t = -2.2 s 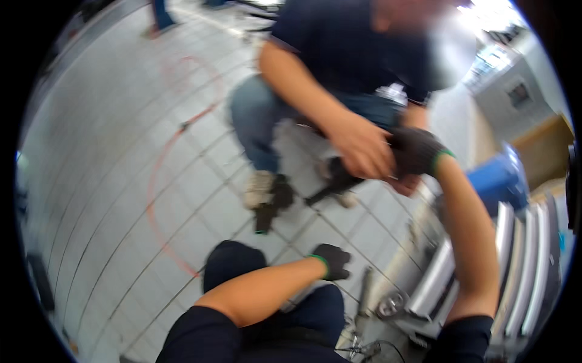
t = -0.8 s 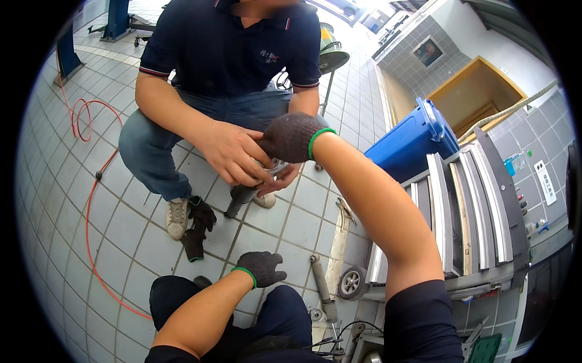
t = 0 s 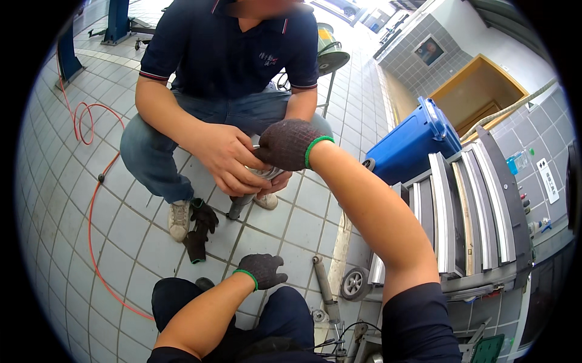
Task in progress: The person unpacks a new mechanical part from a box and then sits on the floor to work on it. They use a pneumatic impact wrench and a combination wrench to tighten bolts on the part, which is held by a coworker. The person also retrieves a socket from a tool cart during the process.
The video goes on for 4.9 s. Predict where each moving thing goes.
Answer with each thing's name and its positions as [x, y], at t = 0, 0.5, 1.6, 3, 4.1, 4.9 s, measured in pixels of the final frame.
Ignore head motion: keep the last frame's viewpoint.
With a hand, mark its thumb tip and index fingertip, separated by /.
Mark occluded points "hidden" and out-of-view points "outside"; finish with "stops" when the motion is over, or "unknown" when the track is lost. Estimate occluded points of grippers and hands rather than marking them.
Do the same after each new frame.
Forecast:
right hand: [257, 156]/[275, 156] [270, 157]/[260, 151] [326, 175]/[326, 160] [439, 263]/[458, 253] [437, 260]/[457, 250] [442, 256]/[458, 247]

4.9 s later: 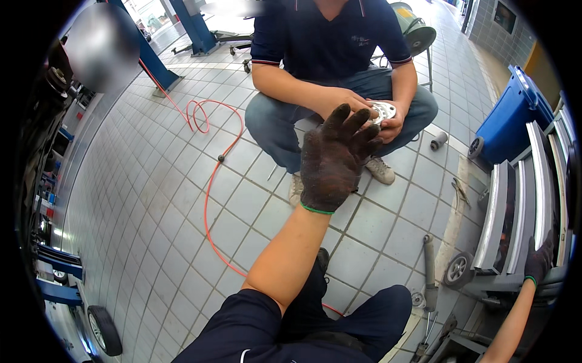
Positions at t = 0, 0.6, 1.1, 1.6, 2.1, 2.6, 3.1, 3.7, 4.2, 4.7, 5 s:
silver pneumatic impact wrench: [421, 350] [421, 350] [421, 350] [421, 350] [421, 350] [421, 350] [421, 350] [429, 332] [426, 329] [446, 309] [471, 274]
dark deep impact socket: hidden hidden hidden hidden hidden [403, 320] [403, 320] [402, 320] [404, 321] [420, 299] [414, 252]
left hand: [308, 128]/[347, 102] [291, 133]/[348, 96] [292, 138]/[353, 101] [304, 135]/[368, 103] [387, 238]/[381, 225] [375, 236]/[369, 226] [364, 233]/[363, 222] [361, 238]/[355, 230] [359, 240]/[355, 234] [382, 255]/[381, 241] [410, 238]/[411, 225]
right hand: [540, 240]/[554, 231] [534, 240]/[550, 229] [536, 241]/[553, 230] [537, 242]/[553, 231] [410, 310]/[412, 311] [389, 309]/[373, 314] [377, 328]/[361, 340] [372, 332]/[358, 343] [366, 324]/[365, 329] [386, 317]/[388, 319] [406, 281]/[411, 280]

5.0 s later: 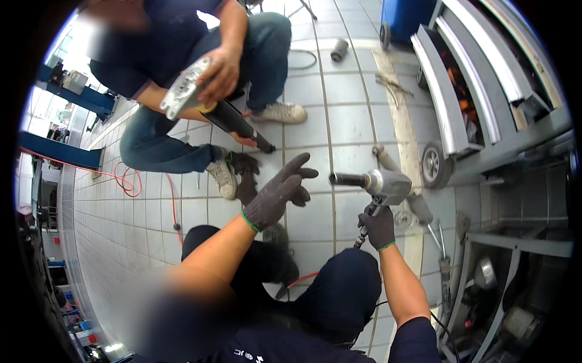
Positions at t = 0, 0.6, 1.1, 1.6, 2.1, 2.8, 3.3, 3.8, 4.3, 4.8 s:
silver pneumatic impact wrench: [387, 186] [312, 200] [238, 243] [243, 245] [277, 189] [392, 54] [323, 232] [268, 230] [262, 79] outside
dark deep impact socket: [346, 180] [240, 177] [218, 159] [245, 154] [299, 63] outside [233, 96] [219, 127] [194, 67] [193, 58]
left hand: [300, 175]/[306, 156] [174, 147]/[205, 146] [184, 130]/[193, 139] [227, 117]/[239, 126] [251, 163]/[248, 93] [359, 223]/[368, 182] [152, 45]/[213, 30] [177, 83]/[202, 99] [183, 58]/[170, 51] [177, 63]/[182, 47]
right hand: [362, 213]/[368, 209] [333, 200]/[328, 171] [269, 228]/[261, 205] [283, 243]/[269, 215] [305, 179]/[302, 158] [341, 109]/[332, 98] [322, 191]/[318, 146] [303, 207]/[299, 187] [289, 127]/[283, 97] [194, 13]/[215, 5]

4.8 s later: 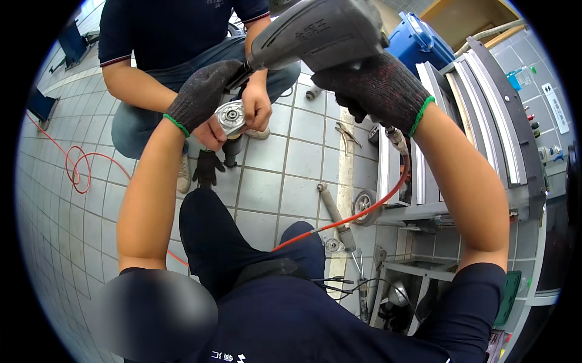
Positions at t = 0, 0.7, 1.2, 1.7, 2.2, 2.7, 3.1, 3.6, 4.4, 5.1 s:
silver pneumatic impact wrench: [318, 36] [256, 54] [235, 63] [241, 75] [234, 78] [234, 77] [228, 78] [235, 80] [232, 80] [232, 69]
dark deep impact socket: [238, 78] [227, 106] [227, 107] [228, 107] [228, 109] [227, 104] [222, 107] hidden hidden [221, 105]
left hand: [233, 82]/[242, 67] [230, 99]/[231, 101] [235, 116]/[238, 114] [234, 94]/[241, 88] [235, 24]/[252, 17] [241, 44]/[255, 38] [240, 49]/[253, 43] [241, 54]/[253, 47] [238, 55]/[249, 47] [229, 78]/[235, 70]
right hand: [319, 92]/[323, 85] [279, 87]/[273, 88] [251, 77]/[254, 66] [256, 95]/[272, 94] [250, 89]/[260, 93] [251, 87]/[262, 91] [250, 88]/[262, 92] [249, 92]/[262, 98] [241, 94]/[254, 100] [240, 89]/[248, 94]

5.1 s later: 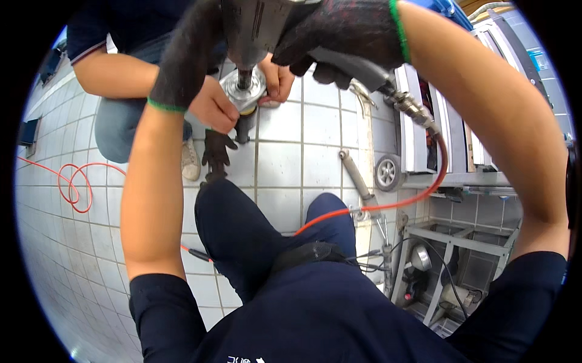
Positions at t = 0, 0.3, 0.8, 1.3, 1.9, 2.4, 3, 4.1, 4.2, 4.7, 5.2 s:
silver pneumatic impact wrench: [257, 25] [269, 17] [334, 127] [222, 192] [245, 179] hidden hidden [250, 179] stops
dark deep impact socket: [245, 78] [229, 141] [220, 197] [218, 223] [261, 196] [313, 166] hidden hidden hidden hidden [564, 150]
left hand: [251, 39]/[255, 28] [251, 79]/[247, 71] [263, 168]/[260, 144] [229, 222]/[227, 227] [226, 245]/[223, 240] [302, 174]/[311, 136] [391, 175]/[395, 137] [313, 195]/[304, 180] [310, 194]/[299, 180] [401, 223]/[383, 199] [550, 141]/[541, 122]
right hand: [284, 54]/[290, 61] [312, 61]/[308, 52] [346, 150]/[328, 117] [237, 205]/[243, 189] [253, 188]/[259, 177] [317, 174]/[311, 176] unknown

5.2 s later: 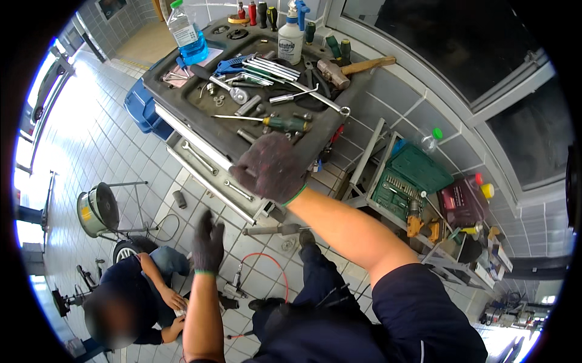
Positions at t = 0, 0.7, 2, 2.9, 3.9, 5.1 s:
long silver combination wrench: [320, 97] [320, 97] [320, 97] [276, 239] [170, 325] [316, 263]
chrome socket with hex key: [285, 98] [275, 100] [279, 214] [207, 331] [156, 309] hidden
left hand: [220, 223]/[209, 210] [226, 120]/[219, 106] [285, 221]/[282, 207] [220, 333]/[218, 333] [175, 311]/[169, 306] [187, 293]/[181, 287]
right hand: [236, 167]/[246, 165] [288, 98]/[289, 96] [289, 219]/[264, 201] [283, 237]/[280, 231] [176, 320]/[170, 328] [321, 265]/[324, 262]

